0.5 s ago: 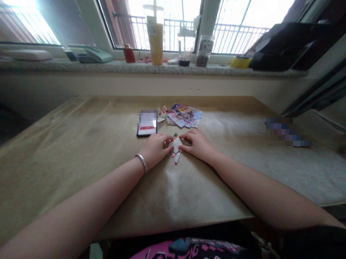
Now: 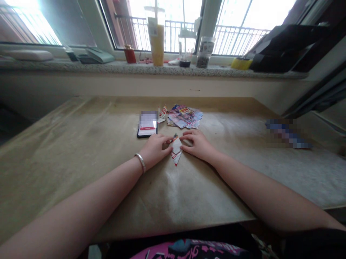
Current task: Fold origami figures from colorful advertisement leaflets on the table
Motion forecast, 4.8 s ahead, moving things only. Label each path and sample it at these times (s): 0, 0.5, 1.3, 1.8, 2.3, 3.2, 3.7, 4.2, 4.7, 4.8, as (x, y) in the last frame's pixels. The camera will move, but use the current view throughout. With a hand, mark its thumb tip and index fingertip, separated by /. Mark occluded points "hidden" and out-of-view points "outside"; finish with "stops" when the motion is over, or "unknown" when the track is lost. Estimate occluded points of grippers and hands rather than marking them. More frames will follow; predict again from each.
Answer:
left hand: (172, 148)/(174, 140) (173, 147)/(174, 139) (170, 149)/(175, 145) (172, 148)/(174, 147) (171, 147)/(177, 149) (170, 150)/(175, 149) (172, 147)/(173, 147) (170, 145)/(170, 146) stops
right hand: (181, 147)/(179, 139) (181, 147)/(179, 139) (181, 147)/(180, 147) (182, 146)/(182, 149) (181, 148)/(177, 148) (182, 147)/(178, 148) stops

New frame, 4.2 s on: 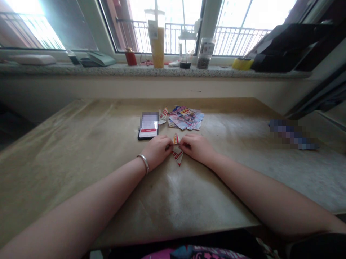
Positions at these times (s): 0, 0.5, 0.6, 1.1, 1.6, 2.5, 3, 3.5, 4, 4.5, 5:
left hand: (171, 147)/(171, 148) (173, 147)/(172, 149) (173, 147)/(172, 149) (172, 148)/(175, 150) (172, 150)/(176, 151) (172, 153)/(179, 152) (172, 153)/(177, 153) (170, 154)/(174, 154) (173, 158)/(181, 155) (175, 156)/(181, 152) (174, 154)/(173, 155)
right hand: (181, 146)/(182, 147) (181, 147)/(181, 149) (181, 148)/(181, 149) (182, 150)/(178, 150) (182, 150)/(177, 150) (185, 150)/(179, 150) (187, 150)/(181, 151) (188, 150)/(184, 150) (184, 151)/(180, 145) (183, 153)/(180, 153) (186, 153)/(184, 154)

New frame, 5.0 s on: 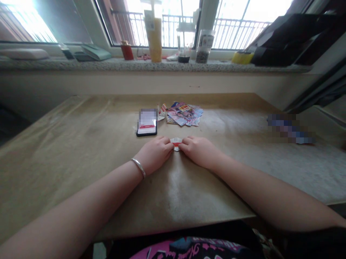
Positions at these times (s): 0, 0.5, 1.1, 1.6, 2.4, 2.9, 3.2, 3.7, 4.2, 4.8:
left hand: (172, 150)/(171, 151) (173, 148)/(170, 148) (174, 148)/(170, 148) (170, 149)/(175, 147) (172, 150)/(175, 148) (171, 152)/(174, 150) (170, 152)/(174, 150) (169, 151)/(173, 152) (167, 152)/(166, 157) (171, 151)/(174, 147)

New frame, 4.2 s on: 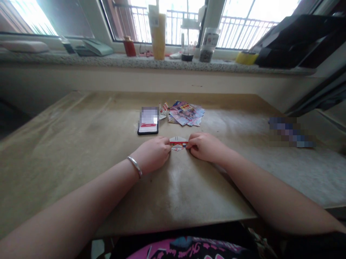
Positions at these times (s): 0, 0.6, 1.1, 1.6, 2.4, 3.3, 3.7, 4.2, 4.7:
left hand: (168, 152)/(167, 156) (172, 151)/(175, 147) (173, 152)/(177, 142) (175, 155)/(177, 152) (174, 149)/(172, 149) (174, 151)/(175, 150) (174, 152)/(180, 149) stops
right hand: (192, 149)/(187, 151) (190, 147)/(187, 149) (185, 147)/(181, 145) (182, 153)/(182, 151) (178, 151)/(177, 149) (178, 149)/(179, 148) (181, 146)/(182, 148) (184, 147)/(185, 148) (183, 145)/(186, 147)

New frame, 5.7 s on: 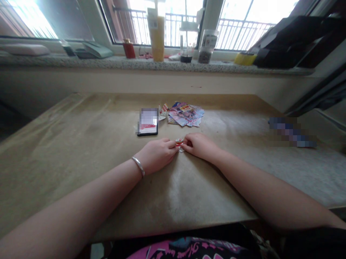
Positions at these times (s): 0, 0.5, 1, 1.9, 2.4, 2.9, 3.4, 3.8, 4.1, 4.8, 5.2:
left hand: (175, 154)/(178, 150) (175, 153)/(179, 149) (175, 153)/(179, 150) (174, 153)/(180, 150) (173, 155)/(180, 149) (173, 154)/(179, 150) (173, 154)/(176, 153) (172, 153)/(173, 155) stops
right hand: (182, 145)/(187, 147) (183, 145)/(186, 147) (185, 146)/(183, 148) (185, 147)/(183, 148) (186, 148)/(181, 150) (186, 148)/(183, 150) (187, 147)/(183, 150) (190, 148)/(186, 151) stops

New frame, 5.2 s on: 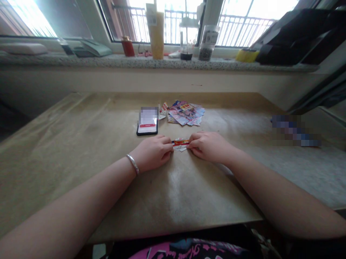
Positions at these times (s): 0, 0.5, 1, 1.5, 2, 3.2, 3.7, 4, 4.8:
left hand: (171, 152)/(171, 153) (176, 156)/(181, 149) (175, 152)/(173, 152) (174, 152)/(170, 153) (172, 148)/(177, 138) (173, 146)/(178, 132) (175, 146)/(175, 144) (174, 149)/(175, 148) (173, 150)/(173, 151)
right hand: (192, 148)/(190, 150) (189, 151)/(184, 151) (190, 148)/(189, 150) (188, 146)/(188, 147) (183, 146)/(181, 138) (180, 142)/(179, 140) (180, 147)/(180, 147) (179, 149)/(179, 150) (182, 153)/(180, 154)

